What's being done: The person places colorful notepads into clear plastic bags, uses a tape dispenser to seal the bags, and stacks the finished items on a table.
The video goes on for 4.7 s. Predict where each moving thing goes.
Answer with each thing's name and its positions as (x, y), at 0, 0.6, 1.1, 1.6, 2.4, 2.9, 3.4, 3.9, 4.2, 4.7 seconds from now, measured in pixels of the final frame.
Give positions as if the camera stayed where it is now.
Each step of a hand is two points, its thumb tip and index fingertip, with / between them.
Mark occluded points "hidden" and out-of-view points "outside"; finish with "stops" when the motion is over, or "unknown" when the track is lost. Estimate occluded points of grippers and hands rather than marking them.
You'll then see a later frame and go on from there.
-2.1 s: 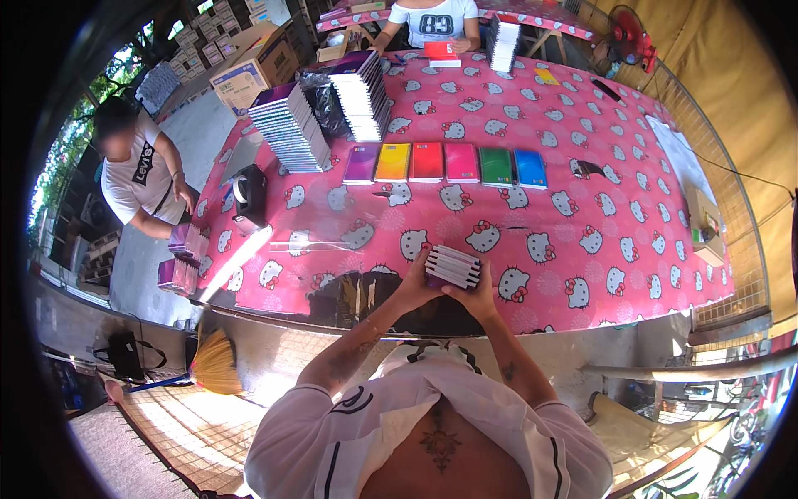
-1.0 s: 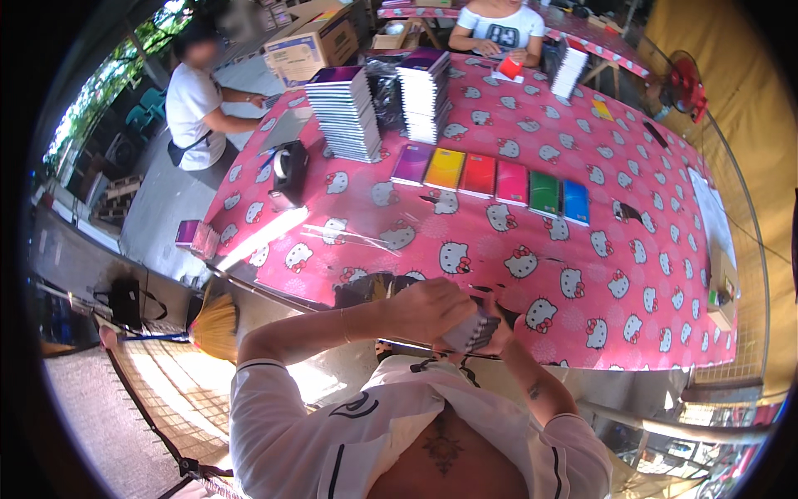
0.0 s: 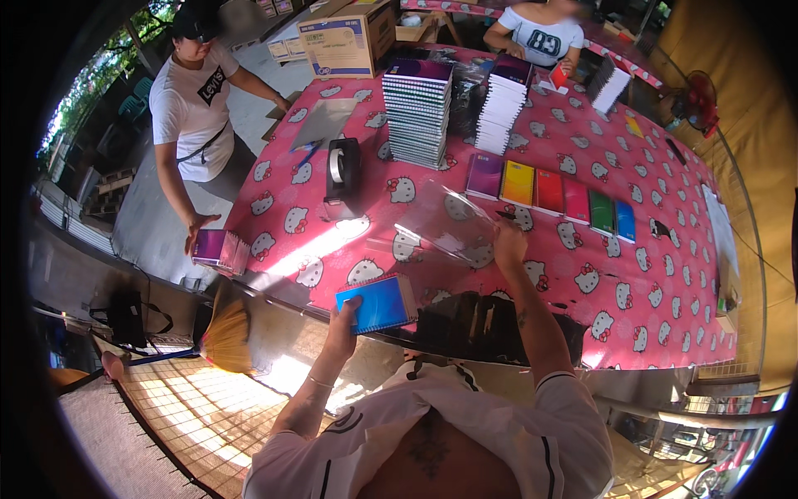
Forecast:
stack of small spiral notepads with blue cover: (377, 304) (350, 272) (396, 281) (391, 310) (453, 266) (455, 267) (395, 291) (441, 283) (447, 265) (453, 266)
clear plastic wrapper: (446, 222) (441, 257) (443, 270) (436, 277) (453, 285) (451, 292) (445, 289) (450, 280) stops
left hand: (356, 299)/(362, 293) (322, 273)/(330, 258) (371, 276)/(380, 266) (364, 291)/(382, 283) (447, 253)/(432, 260) (446, 254)/(426, 246) (371, 269)/(386, 262) (430, 270)/(434, 264) (442, 256)/(425, 256) (438, 277)/(422, 247)
right hand: (498, 226)/(500, 219) (456, 310)/(450, 303) (460, 279)/(474, 246) (464, 297)/(464, 276) (475, 301)/(490, 267) (481, 302)/(487, 275) (474, 281)/(472, 290) (475, 301)/(484, 270) (474, 302)/(485, 267) (475, 275)/(483, 260)

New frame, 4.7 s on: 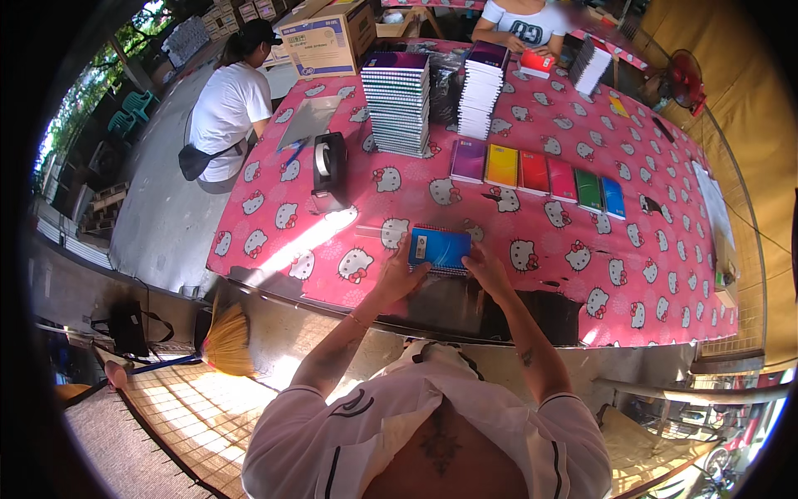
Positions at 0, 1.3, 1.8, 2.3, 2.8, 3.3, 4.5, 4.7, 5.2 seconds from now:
clear plastic wrapper: (438, 264) (440, 261) (439, 266) (436, 269) (436, 266) (433, 251) (444, 248) stops
left hand: (426, 262)/(409, 233) (407, 260)/(404, 261) (404, 240)/(405, 243) (398, 264)/(397, 256) (400, 290)/(404, 285) (404, 232)/(402, 227) (436, 231)/(438, 227) (434, 249)/(437, 245) (429, 255)/(437, 238)
right hand: (464, 257)/(471, 242) (459, 223)/(462, 219) (467, 256)/(466, 253) (472, 275)/(471, 266) (459, 306)/(459, 301) (423, 289)/(429, 264) (414, 279)/(422, 251) (421, 275)/(425, 251) (480, 243)/(487, 224)

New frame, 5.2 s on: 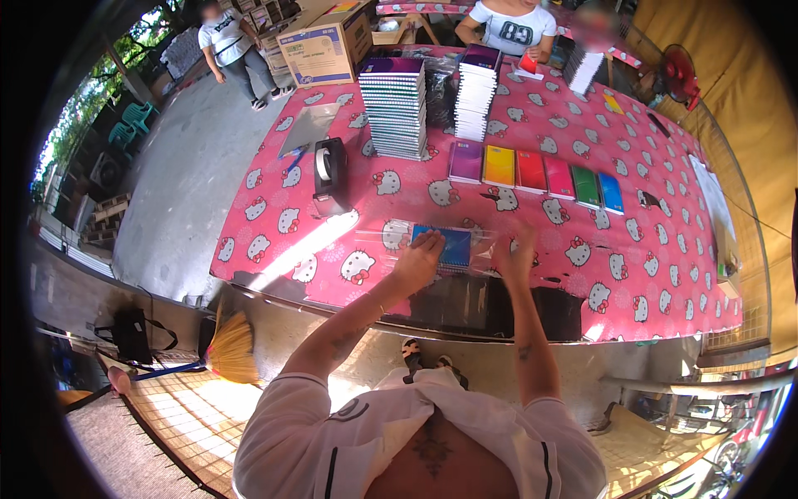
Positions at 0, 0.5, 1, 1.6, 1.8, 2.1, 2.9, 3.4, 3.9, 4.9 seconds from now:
stack of small spiral notepads with blue cover: (441, 246) (446, 245) (441, 245) (442, 247) (442, 245) (449, 234) (446, 233) (442, 229) (447, 238) (441, 234)
clear plastic wrapper: (445, 246) (442, 245) (437, 243) (442, 244) (440, 245) (450, 234) (445, 227) (440, 225) (447, 235) (441, 231)
left hand: (434, 255)/(442, 238) (329, 198)/(319, 189) (319, 206)/(318, 209) (437, 257)/(419, 252) (456, 269)/(453, 256) (419, 241)/(419, 227) (325, 207)/(324, 205) (415, 225)/(423, 216) (453, 221)/(453, 191) (433, 227)/(426, 201)
right hand: (485, 242)/(492, 223) (451, 270)/(451, 254) (450, 271)/(449, 255) (447, 273)/(450, 252) (450, 231)/(450, 218) (482, 192)/(465, 208) (427, 251)/(429, 224) (460, 222)/(462, 208) (447, 234)/(448, 211) (451, 228)/(454, 208)

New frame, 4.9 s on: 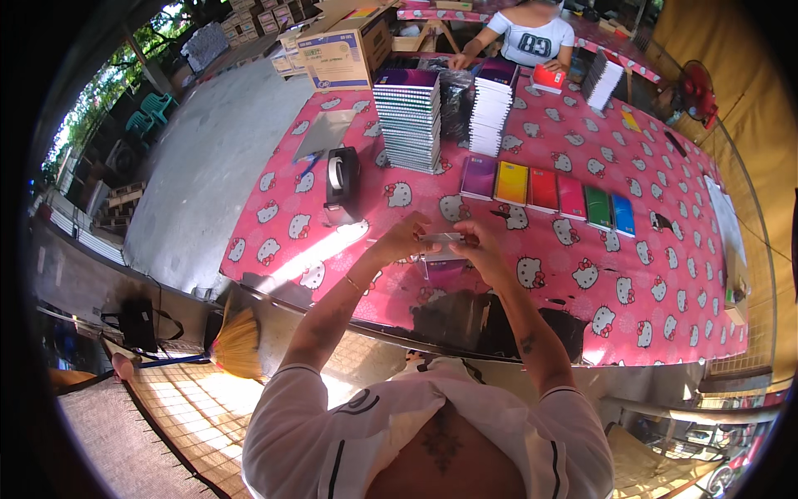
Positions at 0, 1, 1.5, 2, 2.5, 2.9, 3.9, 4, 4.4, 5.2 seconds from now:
stack of small spiral notepads with blue cover: (444, 252) (444, 248) (458, 253) (451, 262) (445, 269) (441, 264) (450, 272) stops
clear plastic wrapper: (444, 249) (444, 248) (458, 253) (454, 256) (445, 265) (441, 261) (450, 268) stops
left hand: (437, 244)/(431, 218) (443, 233)/(439, 224) (464, 244)/(460, 210) (436, 276)/(426, 246) (329, 203)/(331, 203) (326, 214)/(327, 214) (451, 256)/(464, 242) (458, 254)/(464, 221) (444, 270)/(445, 238) (445, 255)/(438, 236)
right hand: (454, 246)/(458, 226) (452, 244)/(463, 214) (474, 266)/(469, 260) (455, 276)/(465, 245) (461, 240)/(466, 226) (426, 277)/(430, 263) (451, 298)/(449, 272) (450, 295)/(449, 271) (458, 265)/(453, 245) (459, 266)/(462, 245)

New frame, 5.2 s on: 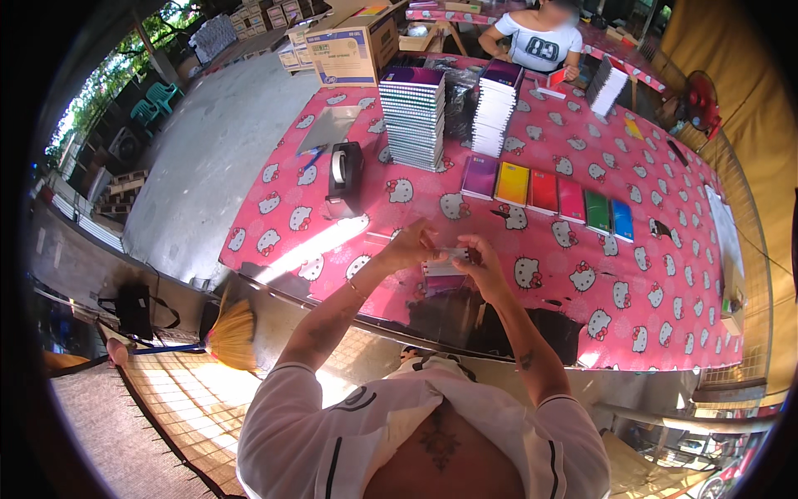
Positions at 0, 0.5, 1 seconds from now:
left hand: (442, 252)/(436, 233) (334, 202)/(333, 201) (446, 255)/(448, 245)

